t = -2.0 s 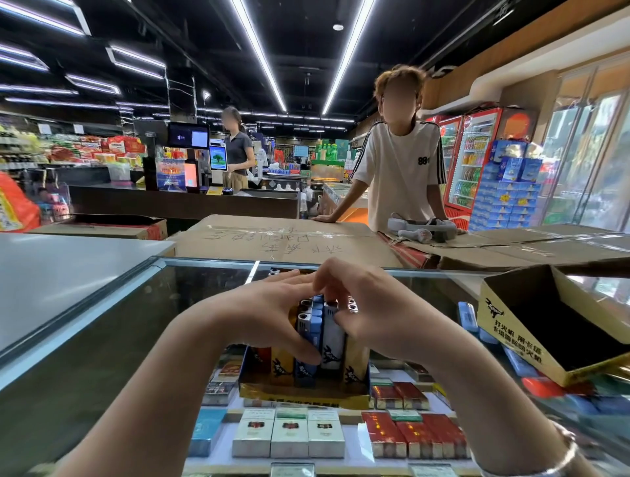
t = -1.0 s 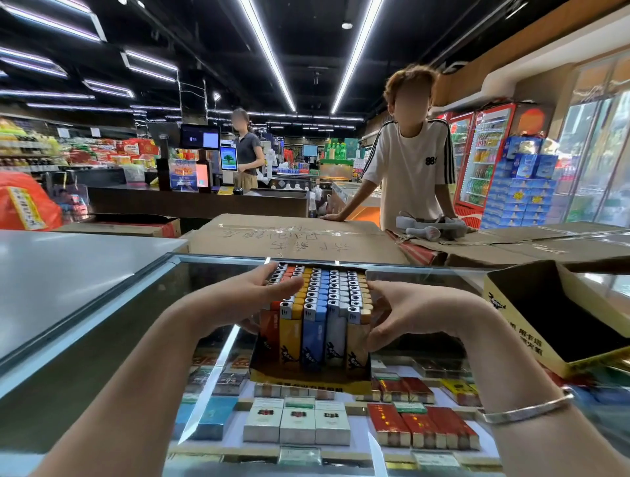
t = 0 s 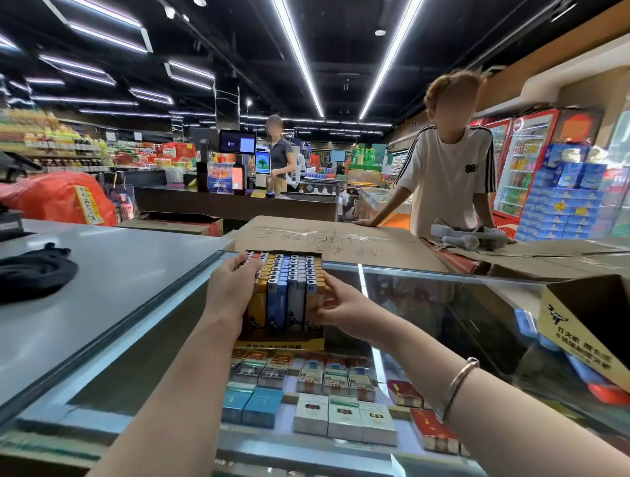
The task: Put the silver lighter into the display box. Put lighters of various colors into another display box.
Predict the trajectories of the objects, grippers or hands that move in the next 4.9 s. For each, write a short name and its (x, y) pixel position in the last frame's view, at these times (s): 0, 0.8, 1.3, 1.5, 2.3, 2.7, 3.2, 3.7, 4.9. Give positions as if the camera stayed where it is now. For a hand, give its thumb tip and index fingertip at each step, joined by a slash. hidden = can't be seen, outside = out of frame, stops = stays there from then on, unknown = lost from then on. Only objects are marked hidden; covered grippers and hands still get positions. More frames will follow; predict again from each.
display box full of lighters: (281, 300) (256, 298) stops
yellow cardboard display box: (593, 327) (593, 327) (616, 332) (629, 333) (446, 305) (416, 315) stops
left hand: (255, 257)/(246, 250) (372, 283)/(378, 263) (594, 368)/(574, 319) (627, 382)/(585, 318) (414, 312)/(406, 285) (380, 318)/(367, 280) (377, 322)/(366, 276) stops
right hand: (301, 315)/(298, 273) (440, 292)/(432, 276) outside outside (484, 317)/(474, 299) (438, 302)/(446, 306) (507, 324)/(538, 318) (490, 311)/(508, 312) (488, 343)/(505, 341)

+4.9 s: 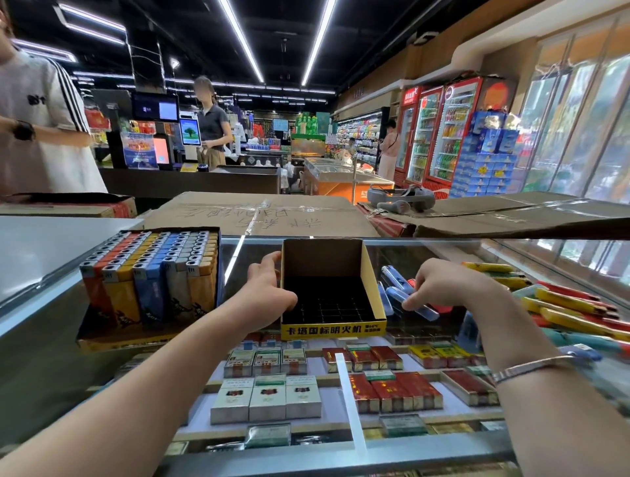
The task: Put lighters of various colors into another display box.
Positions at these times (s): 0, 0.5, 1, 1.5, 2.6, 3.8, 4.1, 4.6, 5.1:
yellow cardboard display box: (330, 290) (330, 290) (330, 290) (327, 298) (325, 304) stops
red lighter: hidden hidden hidden (398, 277) (311, 264) (290, 264) (286, 262) (287, 264) (285, 267)
blue lighter: hidden hidden (436, 316) (416, 277) (371, 299) (398, 303) (402, 306) stops
left hand: (293, 300)/(285, 249) (293, 301)/(286, 250) (295, 301)/(286, 250) (284, 299)/(282, 239) (323, 279)/(315, 257) (289, 253)/(296, 239) (283, 246)/(289, 238) (284, 248)/(290, 240) (282, 243)/(288, 243)
right hand: (401, 304)/(417, 301) (370, 290)/(379, 281) (409, 314)/(396, 272) (381, 267)/(380, 246) (330, 240)/(334, 242) (358, 269)/(354, 245) (361, 272)/(355, 248) stops

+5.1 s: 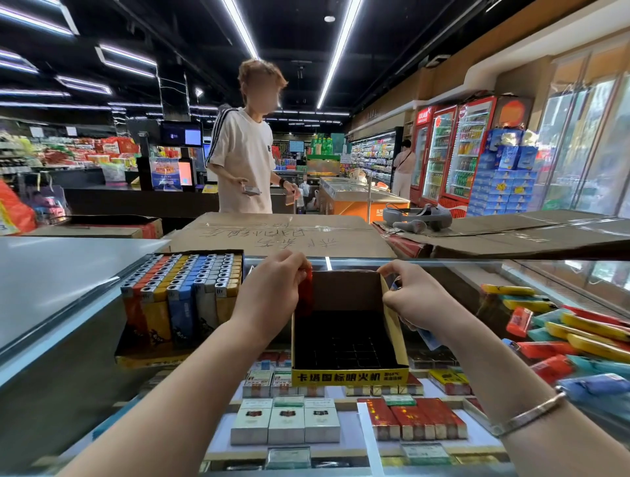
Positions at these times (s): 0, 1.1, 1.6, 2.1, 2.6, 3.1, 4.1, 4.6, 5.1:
red lighter: (306, 289) (309, 288) (305, 276) (305, 276) hidden hidden hidden hidden hidden
blue lighter: (423, 331) (420, 315) (367, 300) (344, 294) (314, 281) (325, 289) stops
blue lighter: hidden hidden hidden (367, 308) (417, 322) (392, 285) (395, 285) (354, 319) (307, 295)
left hand: (303, 266)/(309, 266) (306, 279)/(312, 258) (379, 308)/(369, 292) (352, 298)/(357, 278) (319, 279)/(327, 252) (321, 281)/(330, 263) (329, 291)/(328, 254) (353, 287)/(364, 271) (308, 269)/(315, 267)
right hand: (383, 296)/(374, 271) (379, 259)/(383, 264) (376, 236)/(362, 260) (351, 247)/(348, 258) (368, 287)/(366, 272) (372, 287)/(366, 271) (383, 286)/(380, 246) (335, 317)/(342, 252) (365, 274)/(362, 257)

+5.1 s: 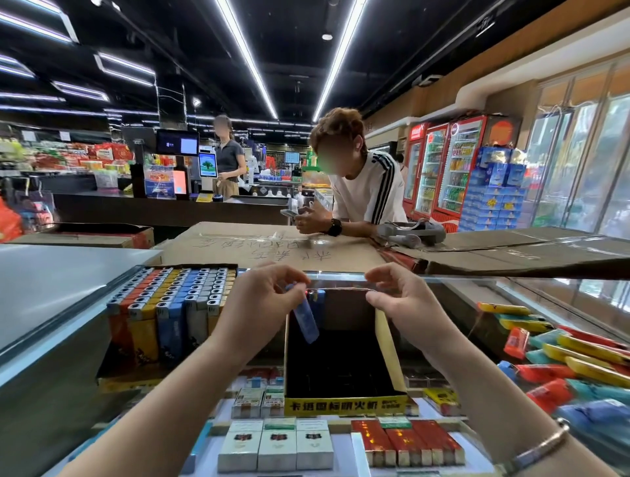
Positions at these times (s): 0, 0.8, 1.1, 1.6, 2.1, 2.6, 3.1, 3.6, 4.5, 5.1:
blue lighter: (303, 314) (313, 312) (316, 313) (322, 314) (318, 313) (318, 314) (318, 314) (315, 312) (322, 311) (318, 316)
left hand: (305, 286)/(313, 285) (310, 299)/(321, 277) (312, 294)/(330, 278) (319, 298)/(340, 285) (312, 294)/(330, 283) (310, 293)/(329, 283) (311, 289)/(325, 276) (309, 290)/(323, 271) (313, 288)/(327, 277) (310, 301)/(328, 280)
right hand: (363, 292)/(360, 275) (362, 304)/(359, 288) (370, 306)/(360, 289) stops

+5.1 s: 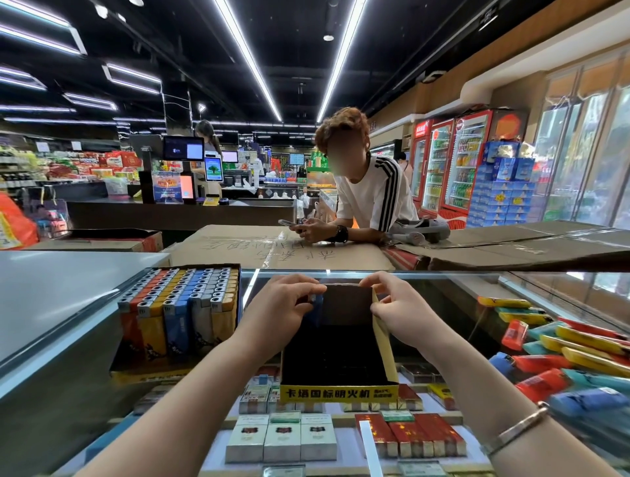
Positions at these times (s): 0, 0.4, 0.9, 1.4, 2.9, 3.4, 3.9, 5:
blue lighter: (502, 364) (502, 364) (502, 364) (502, 364) (366, 271) (333, 308) (317, 313) (320, 312)
red lighter: (543, 384) (543, 384) (543, 384) (543, 384) (381, 278) (350, 304) (393, 273) (383, 286)
blue lighter: hidden hidden hidden hidden hidden (373, 337) (403, 271) (391, 284)
left hand: (309, 298)/(326, 277) (306, 303)/(317, 276) (333, 326)/(332, 275) (336, 339)/(313, 264) (316, 312)/(305, 272) (320, 291)/(330, 270) (312, 300)/(332, 286) (321, 304)/(330, 292)
right hand: (368, 301)/(354, 284) (387, 325)/(388, 317) (425, 320)/(421, 305) (507, 350)/(551, 380) (358, 286)/(361, 276) (322, 322)/(319, 307) (375, 283)/(377, 272) (368, 302)/(367, 281)

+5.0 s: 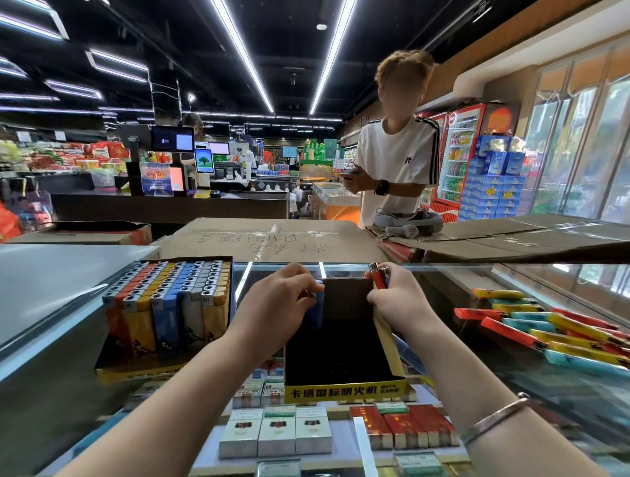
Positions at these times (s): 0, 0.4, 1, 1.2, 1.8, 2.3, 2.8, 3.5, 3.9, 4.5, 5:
red lighter: (379, 278) (370, 267) (321, 297) (294, 278) (297, 305) stops
blue lighter: (387, 276) (380, 263) (346, 281) (387, 269) (379, 286) (350, 278) (320, 291) (316, 312) stops
blue lighter: (409, 356) (409, 356) (409, 356) (409, 356) (409, 356) (409, 356) (409, 356) (409, 356) (409, 356) (418, 360) (419, 305)
left hand: (316, 297)/(325, 285) (324, 291)/(325, 267) (315, 274)/(314, 260) (293, 261)/(295, 248) (301, 291)/(304, 284) (314, 278)/(313, 265) (319, 285)/(322, 264) (324, 303)/(325, 281) (327, 300)/(325, 285) (317, 306)/(319, 269) (301, 323)/(300, 278)
right hand: (364, 295)/(363, 273) (340, 273)/(350, 259) (312, 284)/(314, 283) (362, 265)/(362, 270) (367, 289)/(360, 285) (342, 297)/(339, 267) (312, 312)/(317, 285) (353, 290)/(350, 274) (355, 290)/(352, 274) (394, 358)/(392, 337) (422, 315)/(417, 302)

